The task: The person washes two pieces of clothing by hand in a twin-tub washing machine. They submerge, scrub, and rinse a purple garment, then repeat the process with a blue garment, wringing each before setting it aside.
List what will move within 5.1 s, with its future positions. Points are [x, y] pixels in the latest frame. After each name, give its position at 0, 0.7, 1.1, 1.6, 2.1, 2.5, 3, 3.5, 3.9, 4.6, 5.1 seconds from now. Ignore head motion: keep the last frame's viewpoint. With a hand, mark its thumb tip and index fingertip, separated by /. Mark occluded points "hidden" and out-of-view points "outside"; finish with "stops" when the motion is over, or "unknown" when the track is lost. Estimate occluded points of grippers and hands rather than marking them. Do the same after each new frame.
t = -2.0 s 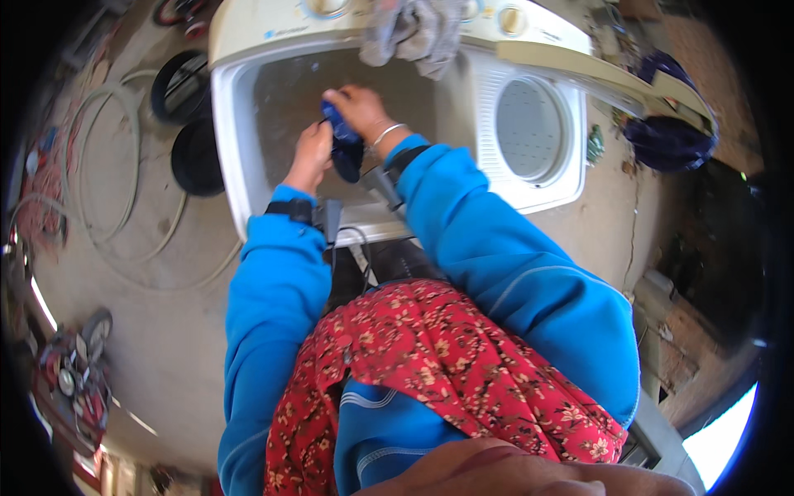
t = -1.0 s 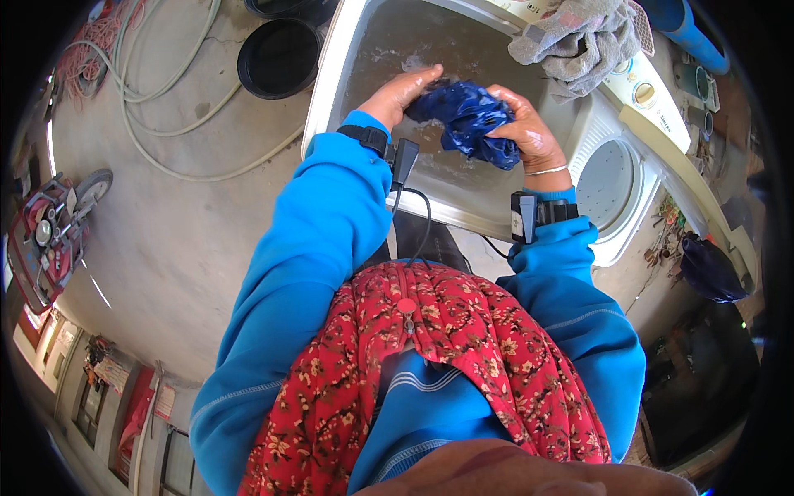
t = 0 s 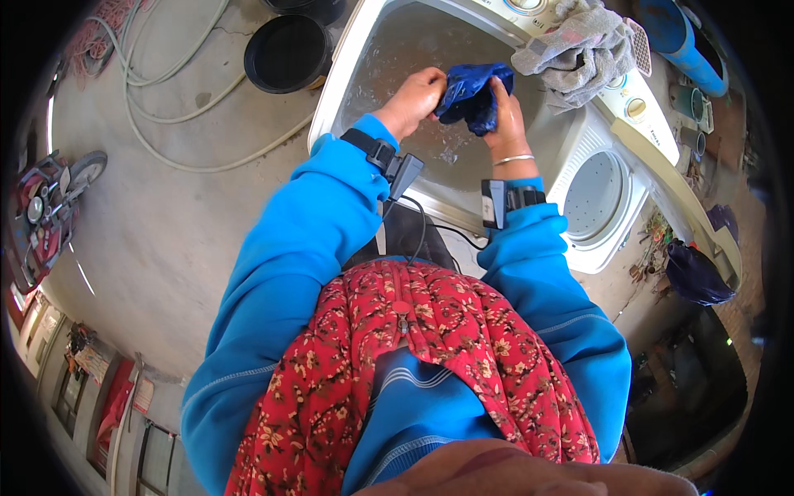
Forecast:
wet blue garment: [473, 94] [487, 110] [475, 111] [461, 100] [438, 99] [428, 88] [424, 102] [447, 101] [438, 104] [434, 103] [431, 115]
left hand: [451, 80]/[451, 84] [400, 67]/[406, 58] [408, 71]/[399, 63] [440, 121]/[431, 81] [444, 100]/[443, 77] [426, 72]/[401, 52] [420, 86]/[408, 62] [430, 76]/[427, 64] [440, 89]/[436, 80] [431, 73]/[432, 73] [438, 88]/[432, 84]
right hand: [495, 76]/[479, 75] [522, 118]/[498, 107] [521, 112]/[500, 101] [503, 103]/[489, 92] [458, 103]/[458, 72] [441, 95]/[449, 86] [446, 98]/[444, 91] [476, 89]/[476, 88] [447, 97]/[451, 96] [450, 95]/[453, 86] [440, 90]/[442, 100]

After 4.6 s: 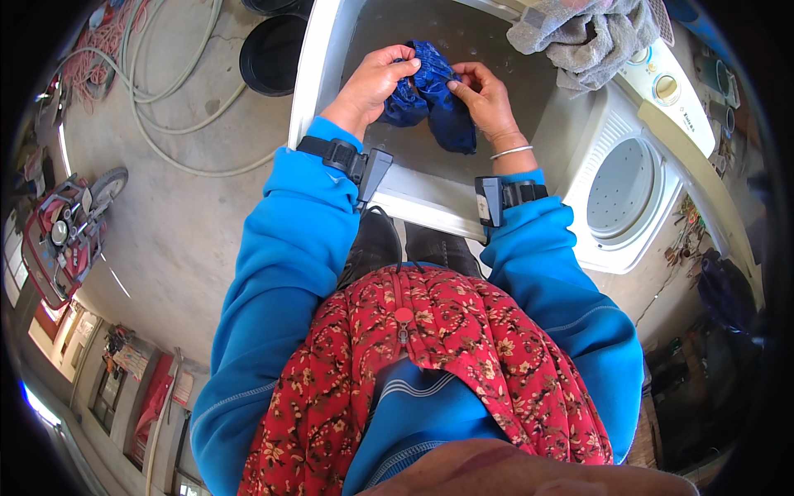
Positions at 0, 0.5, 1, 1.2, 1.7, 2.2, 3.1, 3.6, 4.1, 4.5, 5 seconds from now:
wet blue garment: [431, 95] [431, 108] [418, 105] [429, 102] [418, 112] [410, 105] [428, 93] [442, 91] [434, 80] [426, 115] [439, 84]
left hand: [420, 62]/[423, 62] [434, 78]/[428, 73] [403, 71]/[387, 71] [392, 69]/[381, 76] [407, 70]/[390, 73] [413, 61]/[424, 74] [394, 50]/[409, 59] [391, 30]/[405, 48] [402, 39]/[395, 36] [402, 51]/[390, 44] [406, 41]/[414, 51]
right hand: [449, 84]/[452, 73] [438, 79]/[444, 89] [428, 92]/[430, 92] [451, 88]/[463, 82] [443, 82]/[439, 85] [420, 62]/[420, 67] [389, 75]/[393, 71] [470, 56]/[468, 56] [449, 75]/[454, 74] [453, 109]/[449, 97] [394, 76]/[407, 73]

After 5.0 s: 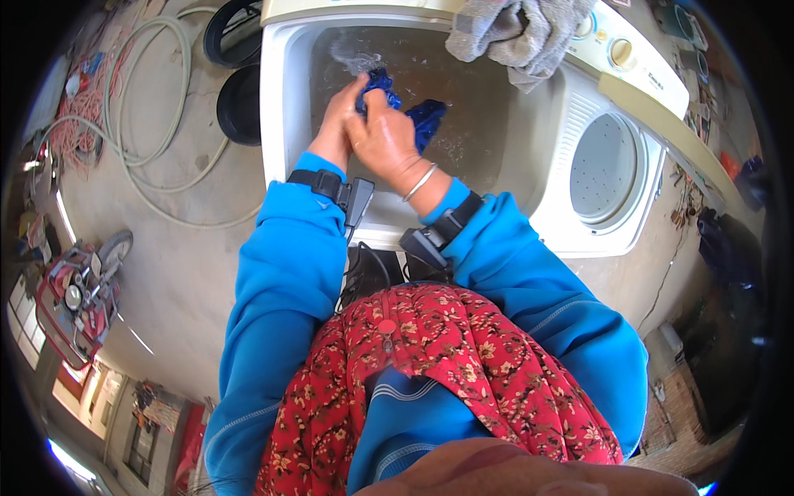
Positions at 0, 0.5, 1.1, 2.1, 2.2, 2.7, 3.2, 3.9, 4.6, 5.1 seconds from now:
wet blue garment: [399, 109] [391, 100] [391, 111] [398, 110] [406, 110] [377, 106] [404, 112] [376, 141] [321, 140] [333, 159]
left hand: [360, 75]/[371, 81] [350, 85]/[368, 91] [355, 86]/[375, 91] [370, 87]/[358, 90] [367, 85]/[361, 88] [351, 72]/[374, 77] [329, 76]/[350, 72] [341, 94]/[358, 100] [238, 140]/[265, 100] [178, 173]/[232, 120]
right hand: [354, 113]/[366, 106] [351, 96]/[363, 103] [376, 87]/[382, 98] [442, 102]/[445, 96] [434, 86]/[430, 83] [387, 86]/[383, 90] [440, 101]/[434, 90] [356, 131]/[369, 130] [382, 186]/[384, 157] [395, 175]/[427, 105]

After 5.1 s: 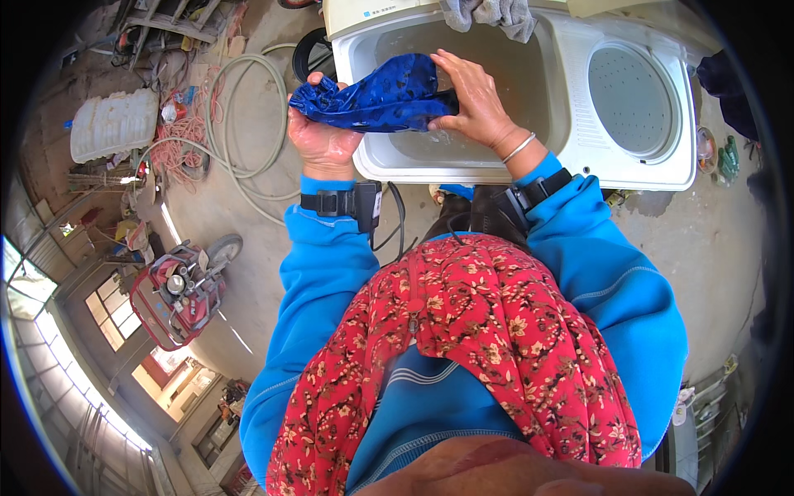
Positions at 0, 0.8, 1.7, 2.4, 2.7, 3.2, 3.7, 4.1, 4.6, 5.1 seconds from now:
wet blue garment: [378, 99] [434, 87] [422, 114] [430, 113] [436, 86] [453, 127] [415, 78] [415, 105] [438, 102] [426, 124]
left hand: [284, 104]/[313, 78] [376, 108]/[360, 91] [404, 83]/[420, 86] [428, 102]/[437, 109] [405, 104]/[391, 99] [408, 105]/[404, 102] [390, 86]/[409, 83] [416, 95]/[427, 103] [410, 110]/[405, 102] [409, 88]/[416, 90]
right hand: [436, 119]/[435, 61] [489, 84]/[480, 62] [433, 112]/[422, 101] [410, 77]/[419, 88] [465, 76]/[476, 74] [481, 139]/[483, 134] [393, 102]/[393, 90] [400, 85]/[410, 89] [477, 121]/[477, 101] [448, 109]/[434, 104]

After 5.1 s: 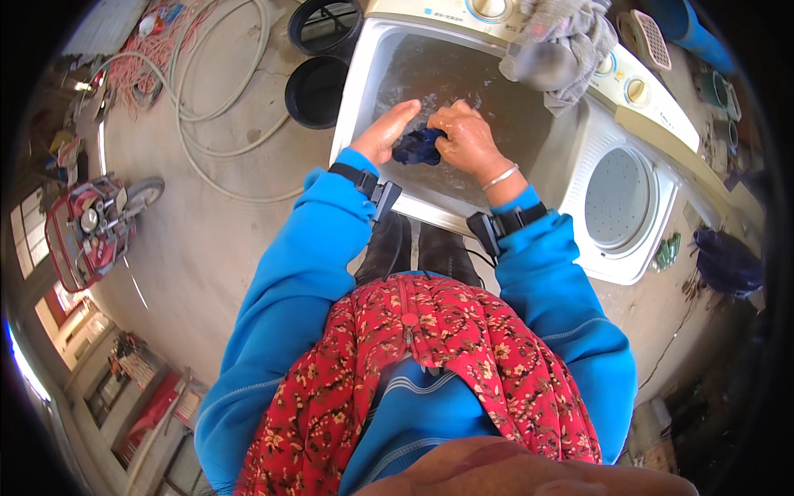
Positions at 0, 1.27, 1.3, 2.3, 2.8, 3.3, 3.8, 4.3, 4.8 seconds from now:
wet blue garment: [419, 146] [462, 135] [463, 136] [452, 128] [432, 112] [438, 127] [436, 120] [437, 96] [422, 99]
left hand: [420, 103]/[420, 105] [399, 96]/[398, 101] [407, 99]/[402, 99] [402, 105]/[407, 109] [393, 96]/[388, 104] [406, 94]/[395, 102] [408, 82]/[431, 97] [418, 82]/[445, 97] [429, 101]/[438, 107]
right hand: [449, 141]/[436, 129] [493, 93]/[475, 115] [492, 95]/[475, 117] [490, 129]/[476, 117] [468, 148]/[480, 126] [469, 133]/[461, 119] [449, 136]/[434, 112] [440, 107]/[447, 89] [412, 111]/[421, 95]

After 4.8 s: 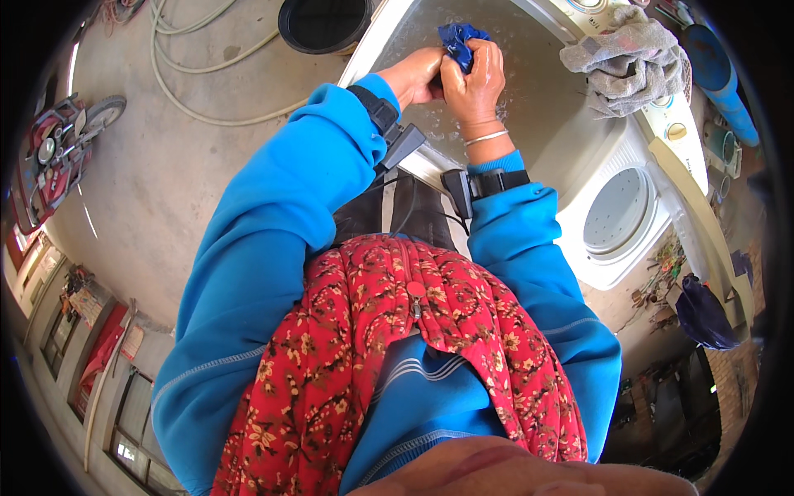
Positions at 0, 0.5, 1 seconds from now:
wet blue garment: [459, 50] [463, 68] [459, 111]
left hand: [464, 53]/[470, 62] [438, 38]/[413, 31] [453, 43]/[437, 41]
right hand: [448, 59]/[464, 46] [498, 94]/[512, 71] [485, 116]/[482, 102]

